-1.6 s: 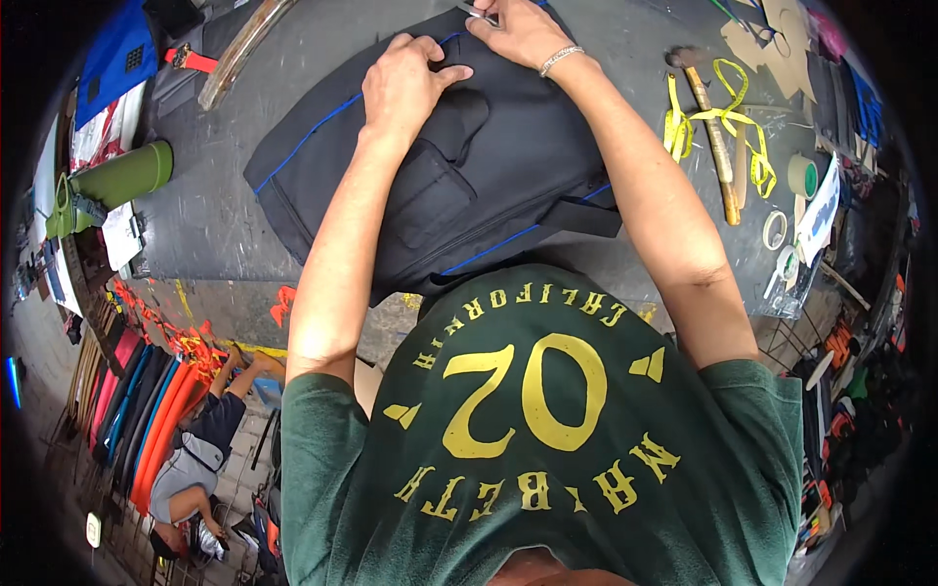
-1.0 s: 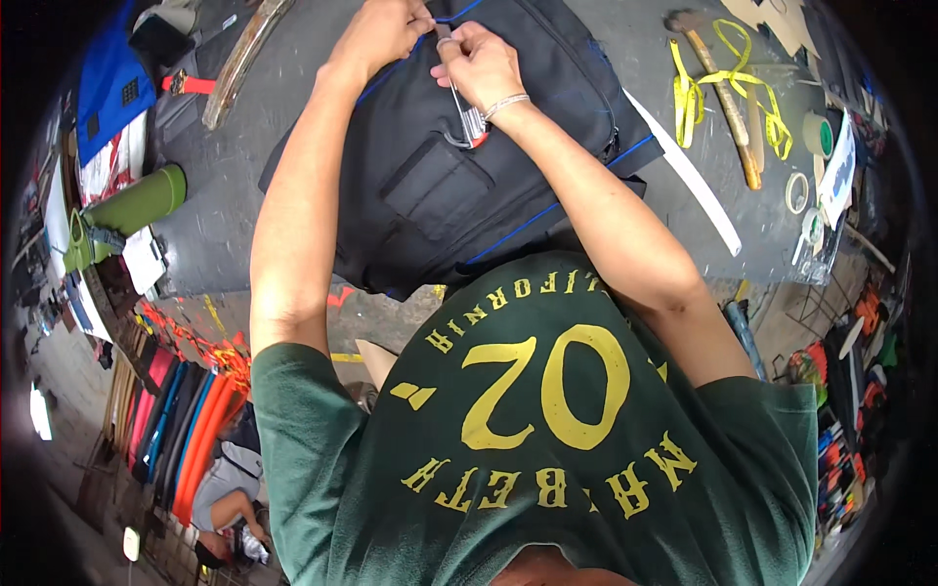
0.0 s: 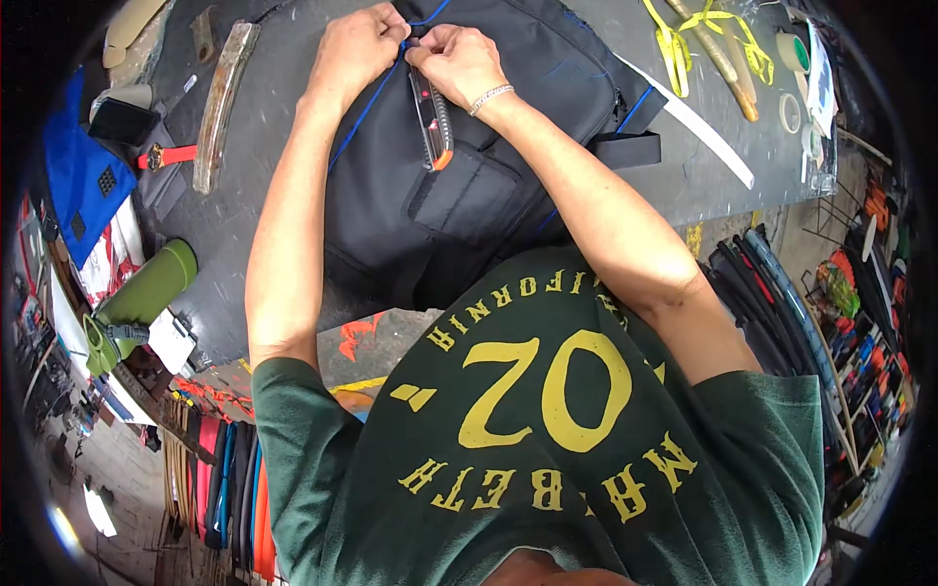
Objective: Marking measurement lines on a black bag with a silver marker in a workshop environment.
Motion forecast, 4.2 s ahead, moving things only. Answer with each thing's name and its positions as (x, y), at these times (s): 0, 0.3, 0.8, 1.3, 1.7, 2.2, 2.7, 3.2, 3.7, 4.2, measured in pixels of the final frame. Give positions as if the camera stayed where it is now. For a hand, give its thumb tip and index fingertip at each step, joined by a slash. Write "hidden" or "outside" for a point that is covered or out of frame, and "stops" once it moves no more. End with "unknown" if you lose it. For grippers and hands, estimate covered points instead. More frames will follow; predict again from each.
silver and orange utility knife: (431, 117) (420, 116) (476, 72) (480, 71) (464, 72) (486, 118) (487, 122) (480, 128) (476, 128) (502, 118)
left hand: (399, 28)/(403, 31) (402, 29)/(402, 31) (410, 27)/(413, 19) (427, 32)/(400, 43) (427, 62)/(421, 56) (419, 52)/(414, 55) (416, 59)/(409, 61) (430, 62)/(426, 65) (432, 62)/(424, 61) (429, 67)/(428, 68)
right hand: (417, 56)/(422, 57) (415, 53)/(417, 54) (441, 18)/(443, 25) (437, 14)/(442, 25) (433, 14)/(438, 24) (444, 58)/(458, 59) (445, 60)/(460, 63) (447, 68)/(460, 70) (445, 65)/(457, 66) (451, 59)/(462, 59)

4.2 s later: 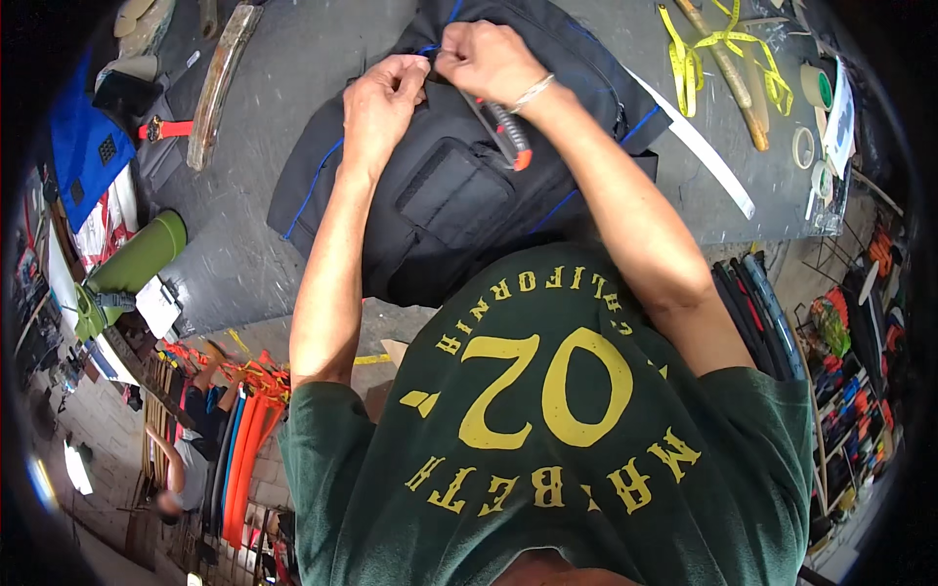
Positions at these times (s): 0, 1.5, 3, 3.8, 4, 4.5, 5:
silver and orange utility knife: (494, 120) (514, 77) (495, 95) (488, 123) (491, 128) stops
left hand: (423, 62)/(424, 62) (407, 60)/(405, 54) (408, 51)/(400, 67) (408, 62)/(406, 63) (406, 65)/(405, 62) (408, 69)/(408, 62) (410, 81)/(410, 78)
right hand: (447, 55)/(459, 55) (447, 44)/(451, 39) (442, 40)/(442, 45) (426, 53)/(436, 49) stops

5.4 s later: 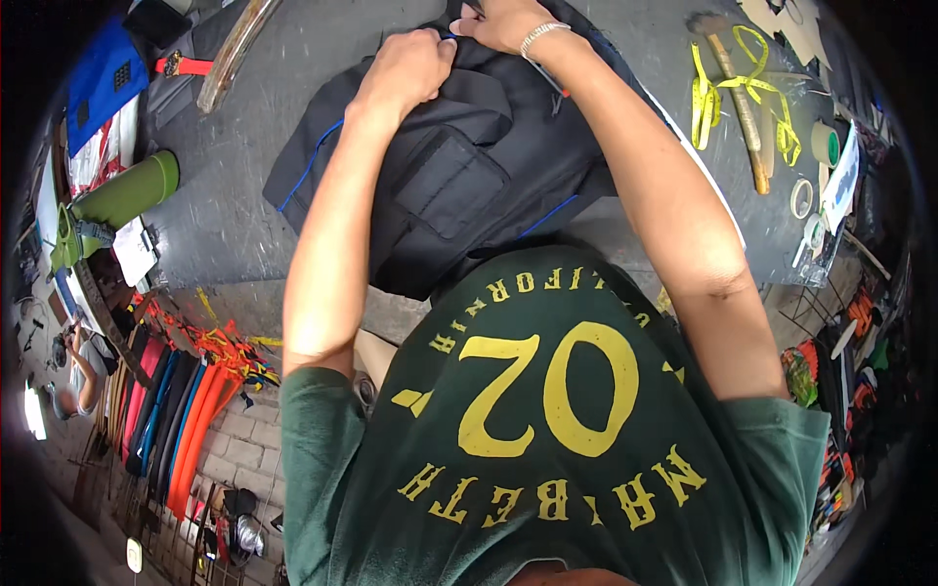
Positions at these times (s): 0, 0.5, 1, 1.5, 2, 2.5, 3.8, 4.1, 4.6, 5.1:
black bag with blue piping: (469, 132) (480, 139) (477, 139) (474, 147) (466, 141) (466, 148) (465, 150) (471, 144) (425, 156) (457, 130)
silver and orange utility knife: (548, 81) (472, 15) (488, 48) (508, 94) (527, 148) hidden (453, 27) (460, 30) (448, 99) (519, 131)
black padded shoulder strap: (451, 180) (451, 180) (451, 180) (451, 180) (451, 180) (451, 180) (451, 180) (451, 180) (408, 189) (425, 181)
left hand: (451, 42)/(438, 57) (450, 53)/(437, 85) (473, 61)/(460, 71) (442, 86)/(433, 110) (419, 70)/(407, 71) (418, 79)/(420, 74) (432, 67)/(416, 95) (448, 149)/(425, 169) (320, 47)/(335, 41) outside
right hand: (463, 19)/(476, 0) (463, 37)/(474, 21) (446, 31)/outside (451, 30)/(489, 13) (463, 48)/(472, 51) (434, 76)/(448, 78) (426, 58)/(463, 17) (438, 62)/(469, 23) (384, 109)/(412, 85) (474, 78)/(480, 79)

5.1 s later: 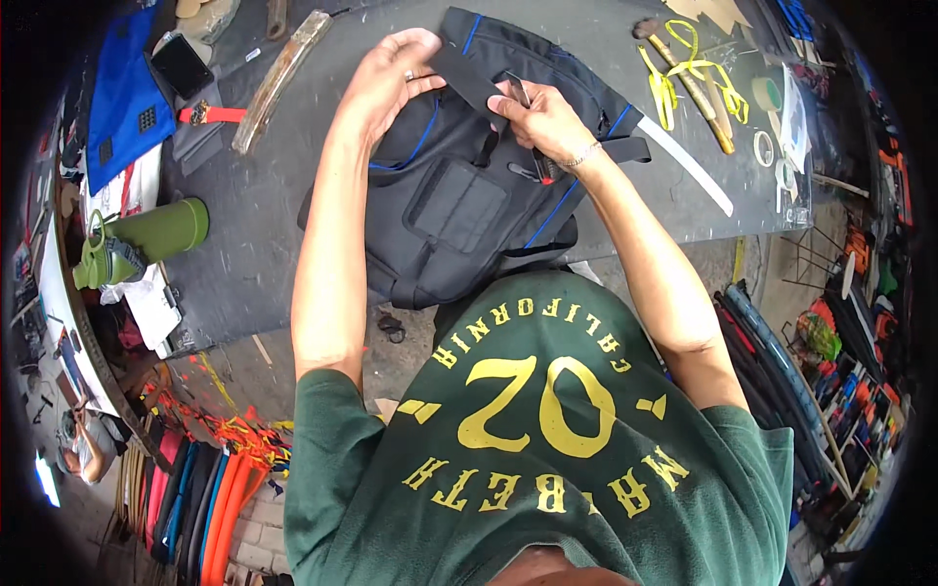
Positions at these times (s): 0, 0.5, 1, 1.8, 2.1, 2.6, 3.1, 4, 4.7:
black bag with blue piping: (476, 154) (471, 174) (471, 174) (493, 157) (498, 154) (480, 120) (488, 151) (481, 161) (479, 164)
silver and orange utility knife: (532, 139) (603, 158) (581, 227) (607, 192) (619, 221) (601, 235) (579, 254) (518, 91) (412, 128)
black padded shoulder strap: (456, 202) (280, 64) (251, 74) (240, 80) stops
left hand: (426, 38)/(432, 37) (235, 40)/(245, 38) (238, 1)/outside (539, 113)/(556, 84) (524, 52)/(541, 20) (334, 64)/(294, 67) (365, 199)/(306, 177) (374, 167)/(351, 151) (389, 158)/(376, 150)
right hand: (491, 101)/(492, 104) (557, 109)/(553, 110) (557, 240)/(576, 230) (590, 212)/(610, 181) (618, 229)/(627, 209) (697, 39)/(691, 26) (555, 223)/(540, 224) (510, 106)/(504, 78) (407, 135)/(393, 126)

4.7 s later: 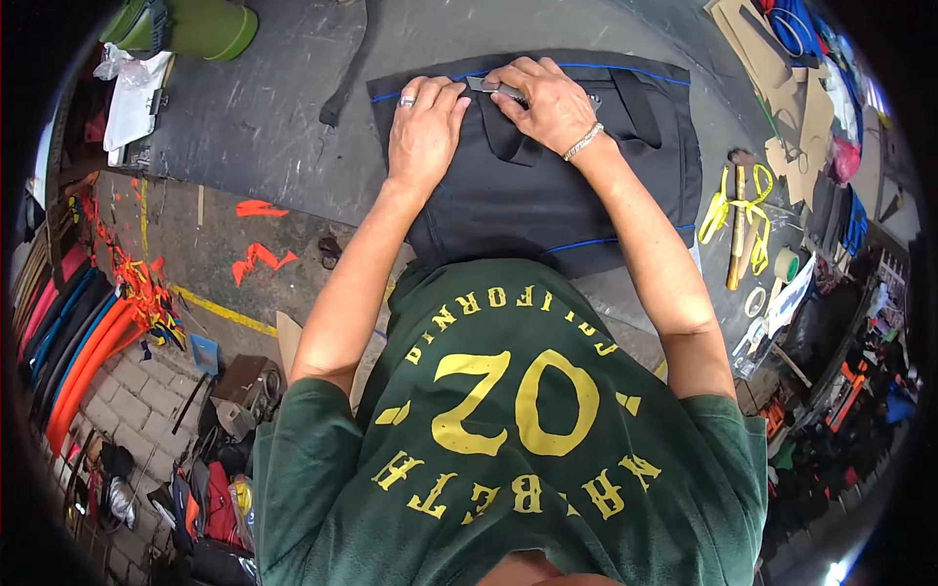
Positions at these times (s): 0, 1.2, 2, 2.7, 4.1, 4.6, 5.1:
left hand: (472, 102)/(465, 86) (470, 103)/(457, 92) (470, 104)/(457, 95) (465, 99)/(457, 89) (457, 77)/(449, 69) stops

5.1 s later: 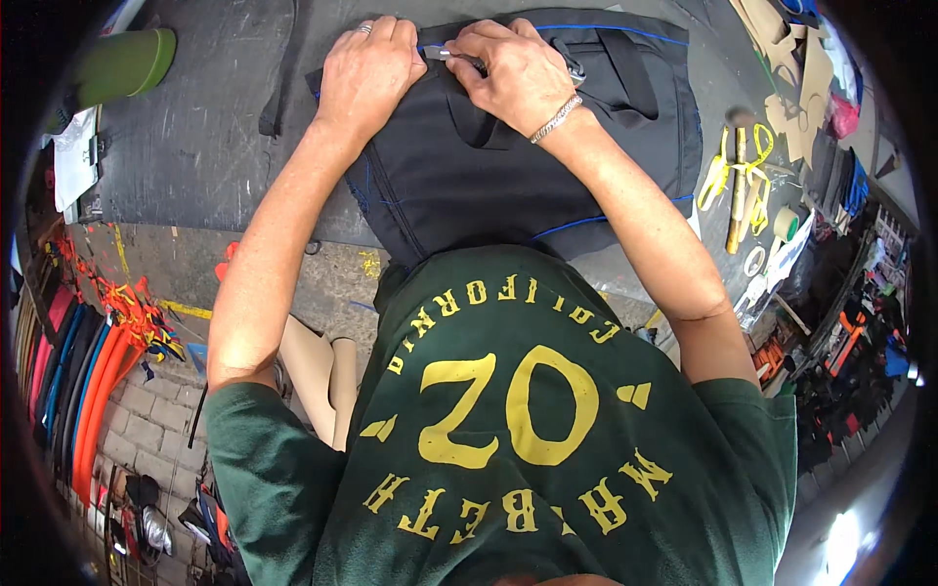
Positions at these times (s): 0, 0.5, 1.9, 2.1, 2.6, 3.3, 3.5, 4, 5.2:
black bag with blue piping: (513, 139) (514, 135) (519, 136) (520, 133) (516, 134) (522, 128) (522, 130) (536, 127) (521, 131)
silver and orange utility knife: (473, 62) (502, 62) (481, 58) (478, 58) (476, 60) (524, 38) (523, 48) (518, 50) (476, 52)
left hand: (413, 51)/(401, 45) (422, 47)/(414, 41) (419, 42)/(404, 38) (419, 44)/(407, 39) (420, 45)/(407, 39) (450, 31)/(441, 20) (439, 10)/(426, 11) (411, 28)/(414, 12) (453, 94)/(442, 63)
right hand: (461, 62)/(459, 49) (488, 65)/(486, 47) (465, 66)/(462, 52) (462, 60)/(461, 45) (461, 60)/(462, 46) (509, 34)/(514, 20) (505, 38)/(509, 25) (508, 42)/(509, 26) (461, 49)/(461, 35)

